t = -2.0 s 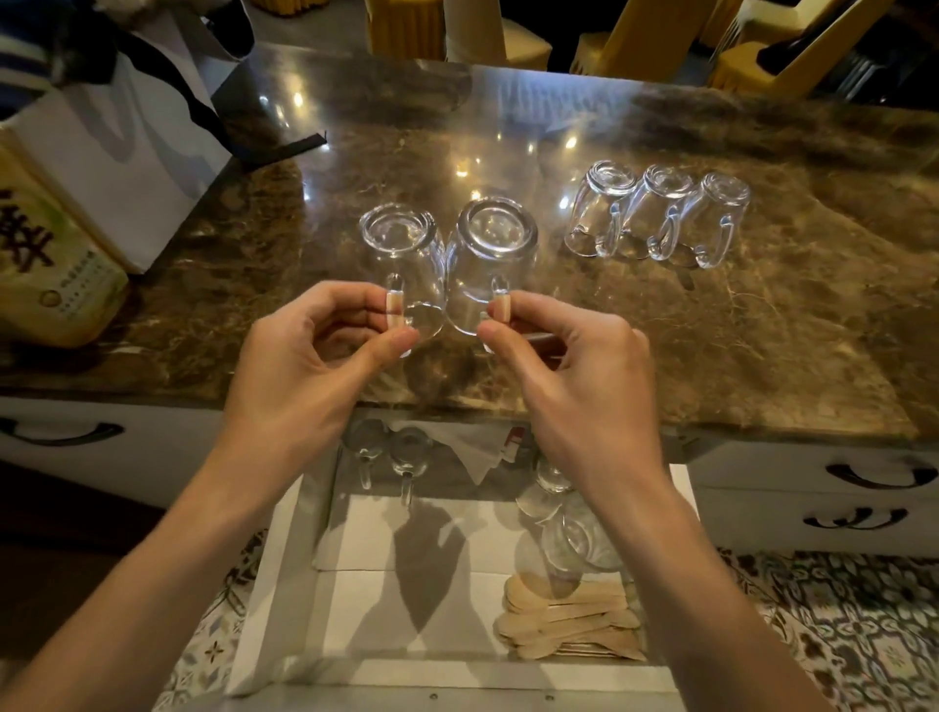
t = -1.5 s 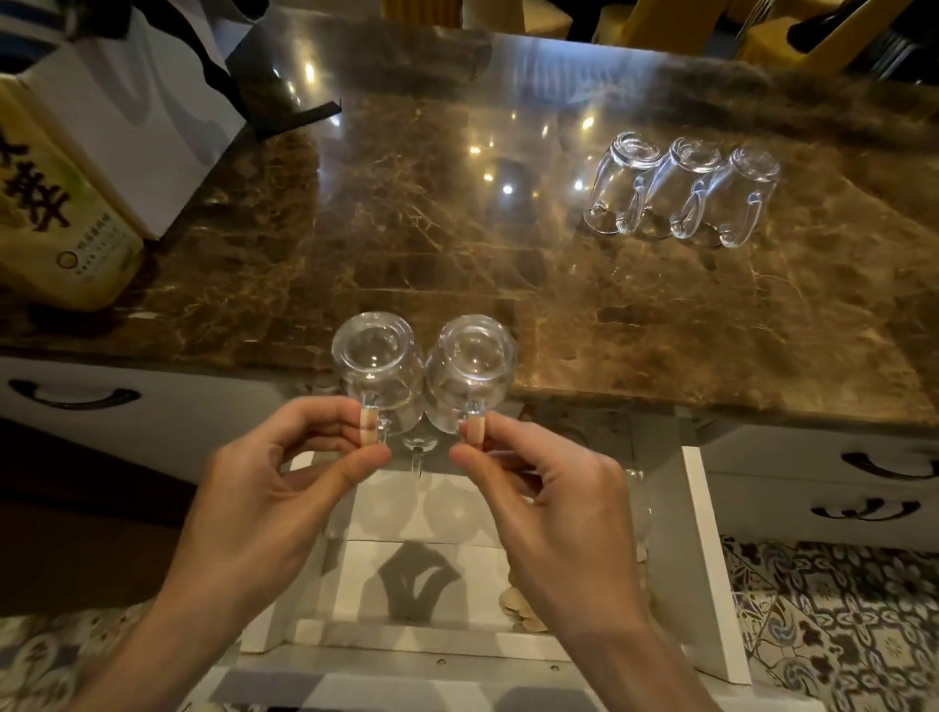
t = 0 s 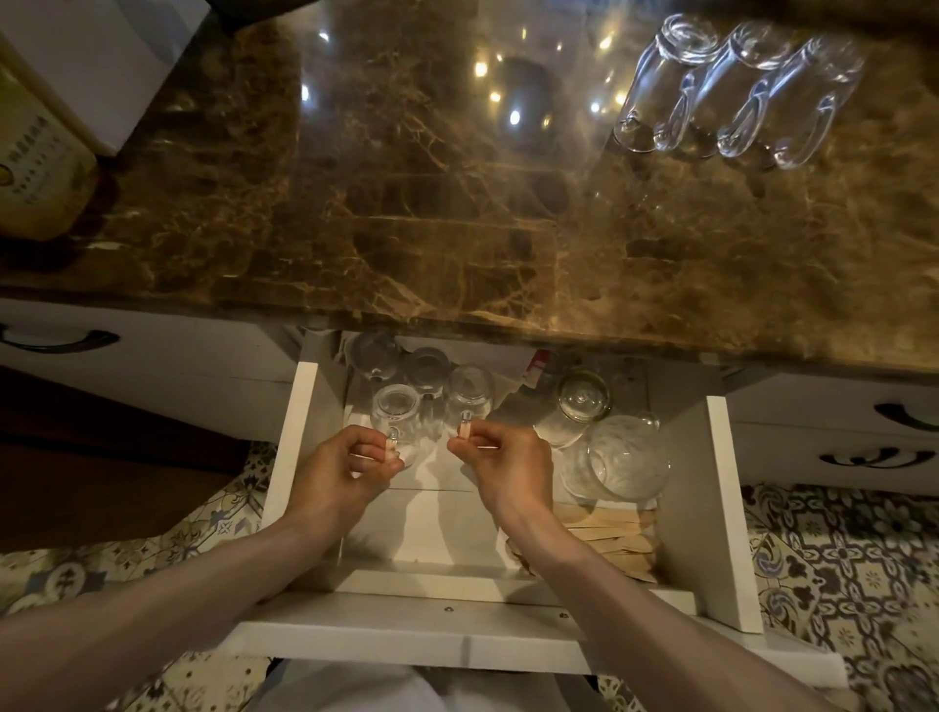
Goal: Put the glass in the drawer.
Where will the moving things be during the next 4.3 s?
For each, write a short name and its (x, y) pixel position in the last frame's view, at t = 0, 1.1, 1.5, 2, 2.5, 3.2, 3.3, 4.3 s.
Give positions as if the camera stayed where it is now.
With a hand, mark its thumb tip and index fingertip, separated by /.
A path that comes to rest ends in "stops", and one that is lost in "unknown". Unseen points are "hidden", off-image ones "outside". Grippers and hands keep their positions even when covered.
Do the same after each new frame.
small clear glass mug: (668, 84) (668, 84) (668, 84) (668, 84) (668, 84) (703, 64) (698, 66) (683, 40)
small clear glass mug: (738, 90) (738, 90) (738, 90) (738, 90) (738, 90) (759, 83) (756, 84) (773, 47)
left hand: (404, 463)/(393, 447) (410, 469)/(400, 459) (425, 469)/(404, 446) (589, 260)/(597, 258) (667, 130)/(647, 123) (714, 106)/(693, 103) (710, 104)/(691, 100) (653, 112)/(650, 87)
right hand: (448, 436)/(454, 427) (445, 435)/(455, 435) (459, 447)/(473, 445) (592, 250)/(595, 239) (733, 129)/(754, 112) (737, 107)/(744, 115) (731, 108)/(739, 116) (733, 93)/(735, 99)

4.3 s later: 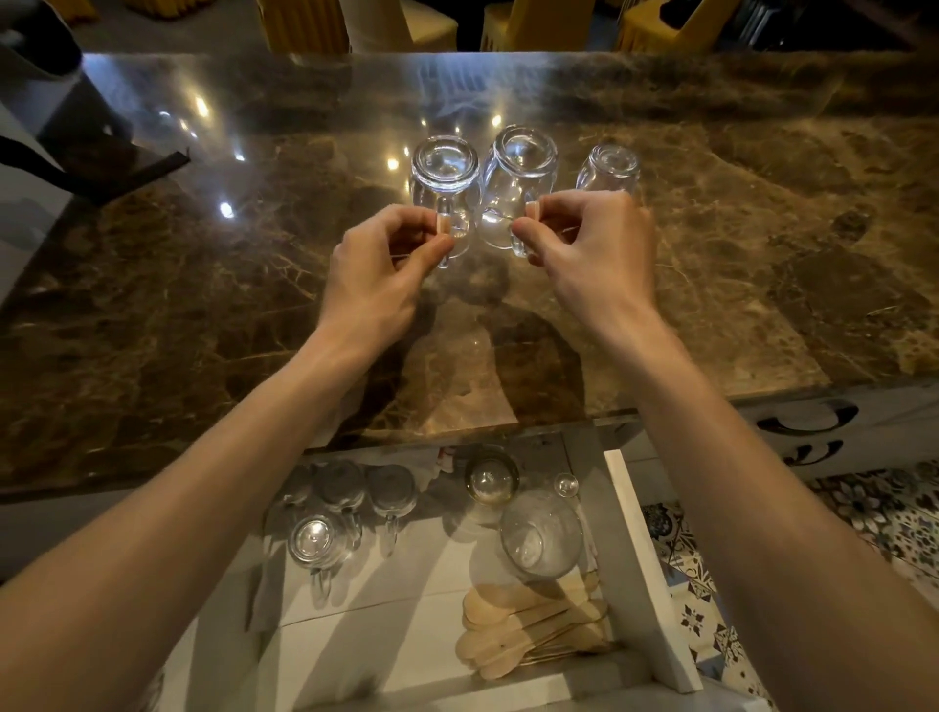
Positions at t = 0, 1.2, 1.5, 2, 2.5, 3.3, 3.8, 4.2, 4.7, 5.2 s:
small clear glass mug: (445, 191) (278, 481) (288, 542) (325, 557) (350, 561) (368, 561) (365, 561) (355, 562) stops
small clear glass mug: (518, 185) (382, 472) (385, 552) (420, 545) (414, 533) (430, 534) (427, 531) (417, 531) stops
left hand: (450, 240)/(446, 217) (297, 576)/(293, 538) (280, 642)/(293, 606) (322, 620)/(326, 607) (340, 622)/(343, 612) (359, 616)/(364, 603) (360, 608)/(362, 593) (361, 599)/(360, 573) (316, 432)/(335, 405) (322, 389)/(317, 366)
right hand: (511, 214)/(518, 216) (400, 548)/(401, 514) (399, 633)/(405, 621) (416, 599)/(431, 578) (402, 580)/(416, 570) (404, 583)/(420, 574) (400, 580)/(415, 574) (397, 590)/(416, 579) (448, 438)/(440, 437) (530, 288)/(530, 278)

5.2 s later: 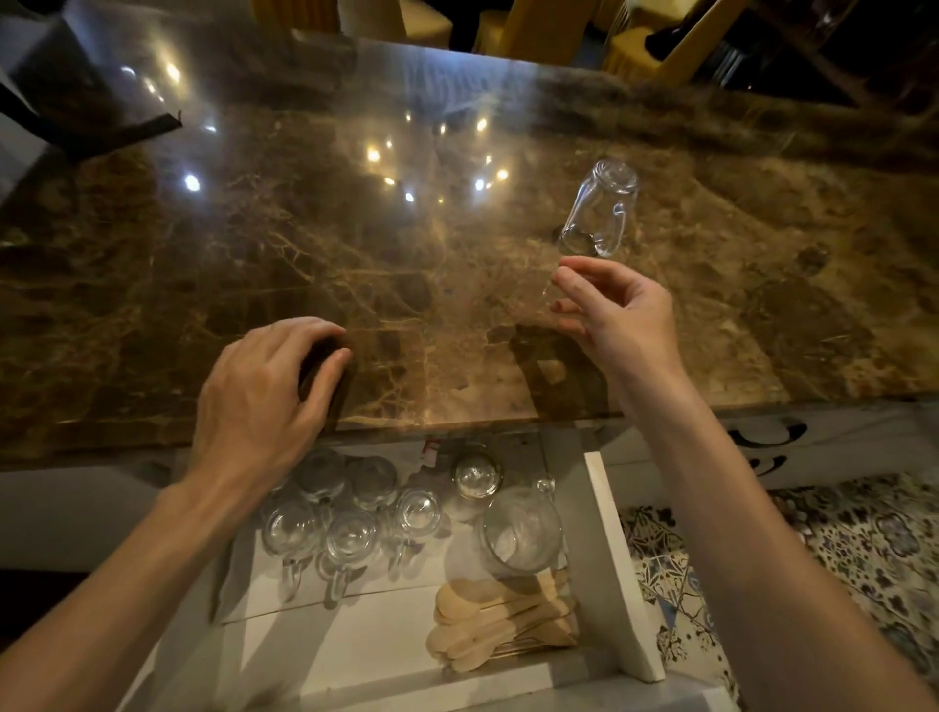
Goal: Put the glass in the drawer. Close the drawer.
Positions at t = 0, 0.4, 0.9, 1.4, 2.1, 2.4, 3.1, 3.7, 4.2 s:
small clear glass mug: (599, 210) (599, 210) (616, 190) (592, 177) (393, 418) (329, 532) (265, 628) (259, 620) (259, 620)
left hand: (343, 354)/(337, 331) (362, 351)/(351, 320) (357, 347)/(347, 315) (367, 325)/(354, 292) (361, 341)/(352, 302) (366, 343)/(356, 304) (357, 348)/(348, 310) (346, 341)/(329, 286) (344, 340)/(312, 278)
right hand: (555, 273)/(555, 264) (641, 197)/(661, 194) (624, 206)/(628, 202) (618, 205)/(624, 187) (458, 461)/(441, 434) (387, 560)/(374, 539) (315, 638)/(301, 626) (303, 637)/(294, 600) (345, 592)/(307, 625)

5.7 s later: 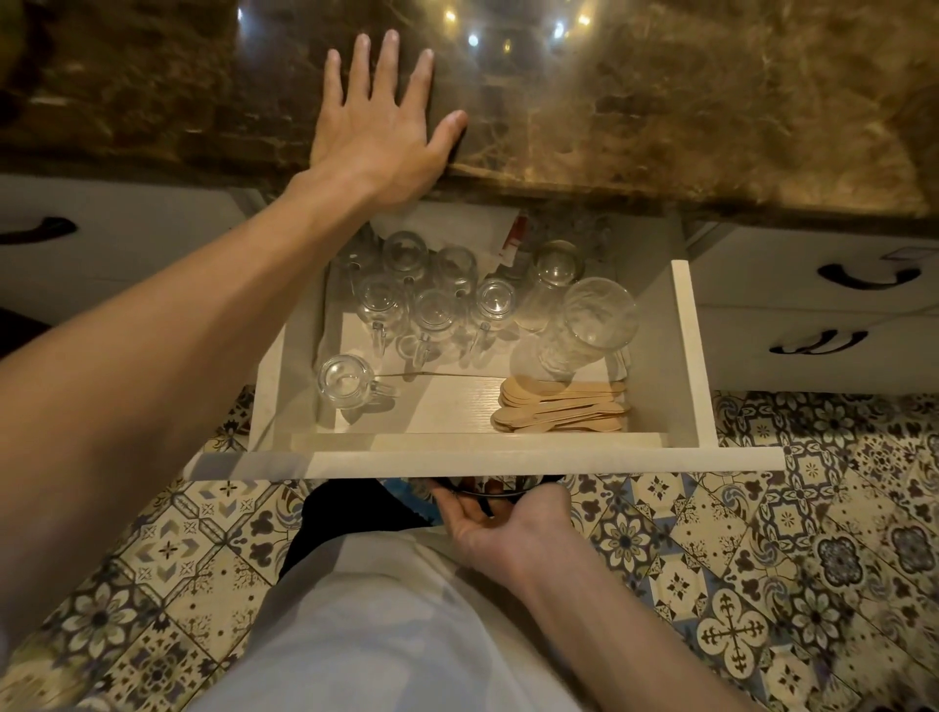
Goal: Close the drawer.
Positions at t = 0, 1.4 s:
white drawer with black handle: (481, 360) (503, 268)
right hand: (517, 451)/(470, 452) (524, 261)/(468, 266)

